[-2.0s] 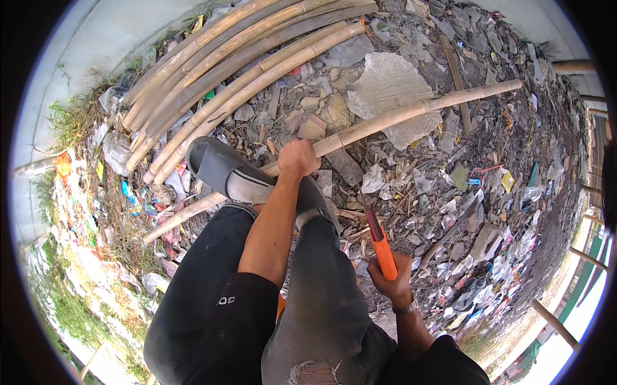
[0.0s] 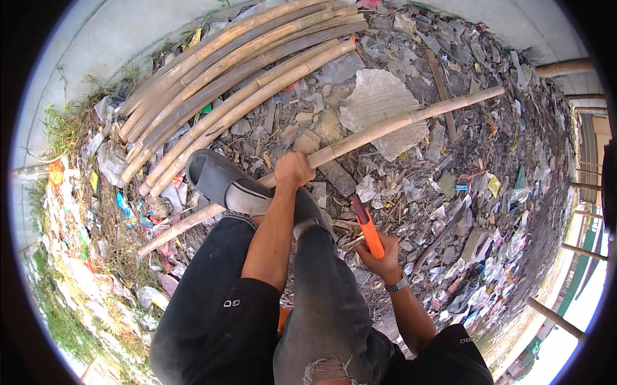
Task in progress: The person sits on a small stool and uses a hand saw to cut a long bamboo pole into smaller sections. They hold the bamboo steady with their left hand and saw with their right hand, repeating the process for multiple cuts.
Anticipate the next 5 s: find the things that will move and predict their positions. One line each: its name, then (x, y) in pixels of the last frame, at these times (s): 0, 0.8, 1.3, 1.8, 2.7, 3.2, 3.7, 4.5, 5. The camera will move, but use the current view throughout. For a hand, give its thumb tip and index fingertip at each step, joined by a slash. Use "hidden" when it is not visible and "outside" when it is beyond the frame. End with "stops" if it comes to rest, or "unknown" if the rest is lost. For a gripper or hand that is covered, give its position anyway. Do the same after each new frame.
hand saw with orange handle: (358, 206) (354, 180) (370, 194) (374, 245) (377, 184) (371, 240) (341, 173) (367, 197) (367, 225)
long bamboo pole: (328, 154) (326, 150) (328, 149) (324, 148) (325, 142) (321, 143) (322, 148) (329, 146) (323, 148)
right hand: (361, 245)/(367, 247) (368, 220)/(376, 223) (375, 242)/(383, 245) (373, 277)/(379, 279) (382, 236)/(391, 240) (370, 268)/(375, 270) (350, 209)/(354, 207) (370, 241)/(375, 243) (364, 259)/(369, 262)

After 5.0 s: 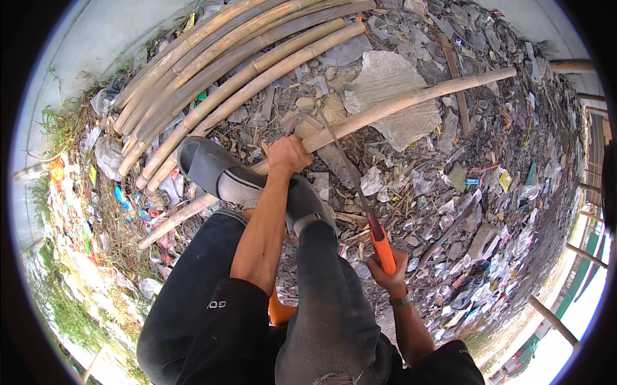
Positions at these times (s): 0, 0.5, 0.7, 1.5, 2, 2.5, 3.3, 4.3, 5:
hand saw with orange handle: (372, 221) (349, 169) (398, 178) (369, 200) (381, 233) (376, 226) (375, 217) (382, 212) (349, 164)
right hand: (368, 257)/(373, 260) (364, 214)/(368, 212) (407, 253)/(415, 246) (372, 248)/(379, 251) (380, 281)/(387, 281) (377, 265)/(383, 266) (375, 253)/(379, 254) (384, 260)/(390, 261) (355, 215)/(362, 218)

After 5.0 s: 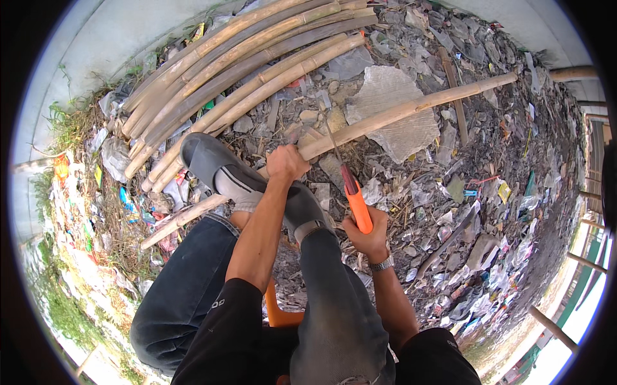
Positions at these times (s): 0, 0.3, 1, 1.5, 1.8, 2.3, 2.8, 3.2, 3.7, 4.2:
hand saw with orange handle: (346, 173) (377, 245) (349, 160) (341, 154) (375, 236) (362, 228) (372, 242) (356, 178) (359, 195) (347, 177)
right hand: (351, 222)/(358, 225) (374, 278)/(379, 279) (355, 211)/(363, 216) (347, 205)/(355, 208) (375, 273)/(380, 276) (360, 260)/(364, 260) (368, 275)/(375, 277) (370, 218)/(376, 220) (365, 238)/(370, 240) (347, 229)/(354, 230)

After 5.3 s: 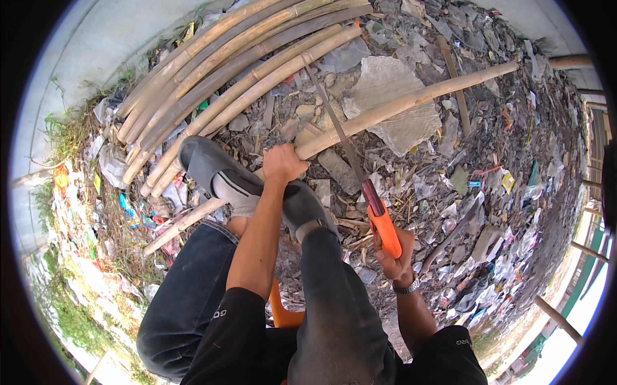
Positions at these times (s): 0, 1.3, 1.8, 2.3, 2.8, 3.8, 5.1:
hand saw with orange handle: (367, 189) (387, 202) (365, 215) (372, 180) (394, 165) (429, 286) (372, 209)
long bamboo pole: (328, 140) (333, 138) (329, 150) (329, 143) (333, 146) (277, 264) (318, 131)
left hand: (298, 161)/(293, 153) (298, 163)/(291, 155) (299, 168)/(296, 163) (300, 165)/(295, 158) (300, 167)/(291, 159) (236, 281)/(225, 267) (310, 160)/(296, 135)
right hand: (374, 251)/(380, 247) (392, 279)/(397, 273) (369, 257)/(373, 257) (395, 211)/(392, 218) (410, 238)/(416, 226) (413, 287)/(418, 280) (385, 255)/(385, 245)

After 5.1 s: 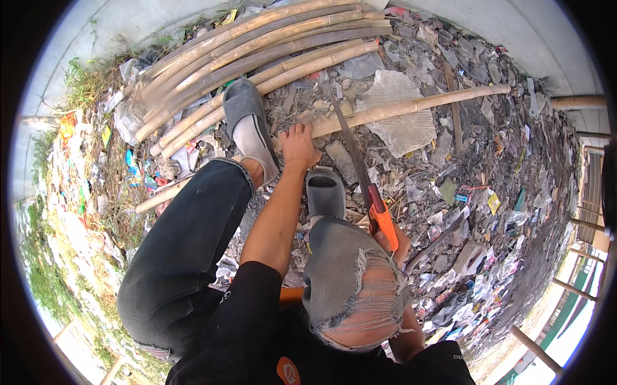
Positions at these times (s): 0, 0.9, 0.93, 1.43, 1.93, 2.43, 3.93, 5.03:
hand saw with orange handle: (369, 191) (350, 157) (350, 157) (360, 176) (354, 162) (351, 150) (357, 201) (358, 190)
left hand: (317, 149)/(308, 125) (310, 145)/(300, 139) (310, 145)/(300, 139) (309, 146)/(302, 138) (309, 147)/(299, 139) (310, 147)/(299, 139) (298, 145)/(288, 140) (299, 145)/(288, 138)
right hand: (378, 232)/(378, 226) (351, 188)/(356, 191) (352, 188)/(356, 192) (359, 205)/(361, 206) (354, 192)/(357, 193) (353, 181)/(355, 184) (359, 229)/(361, 229) (358, 230)/(363, 226)

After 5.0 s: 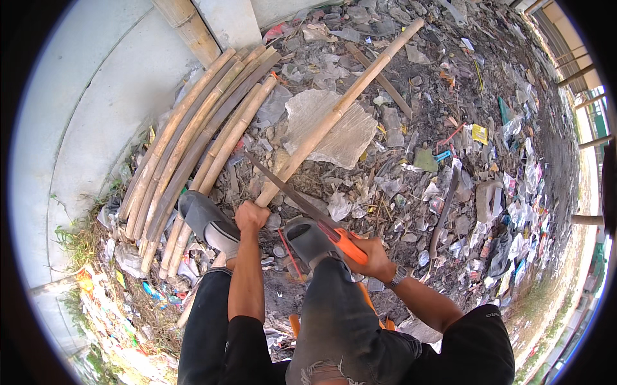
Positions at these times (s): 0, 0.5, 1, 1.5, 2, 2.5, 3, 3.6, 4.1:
hand saw with orange handle: (326, 225) (326, 238) (347, 233) (318, 226) (328, 217) (361, 259) (298, 202) (288, 200) (316, 194)
long bamboo pole: (281, 178) (277, 180) (273, 180) (279, 184) (279, 185) stops
right hand: (347, 259)/(349, 254) (347, 273)/(349, 265) (362, 262)/(364, 260) (337, 258)/(337, 249) (345, 253)/(350, 253) (375, 286)/(378, 286) (314, 223)/(319, 221) (315, 229)/(322, 223) (351, 225)/(346, 217)

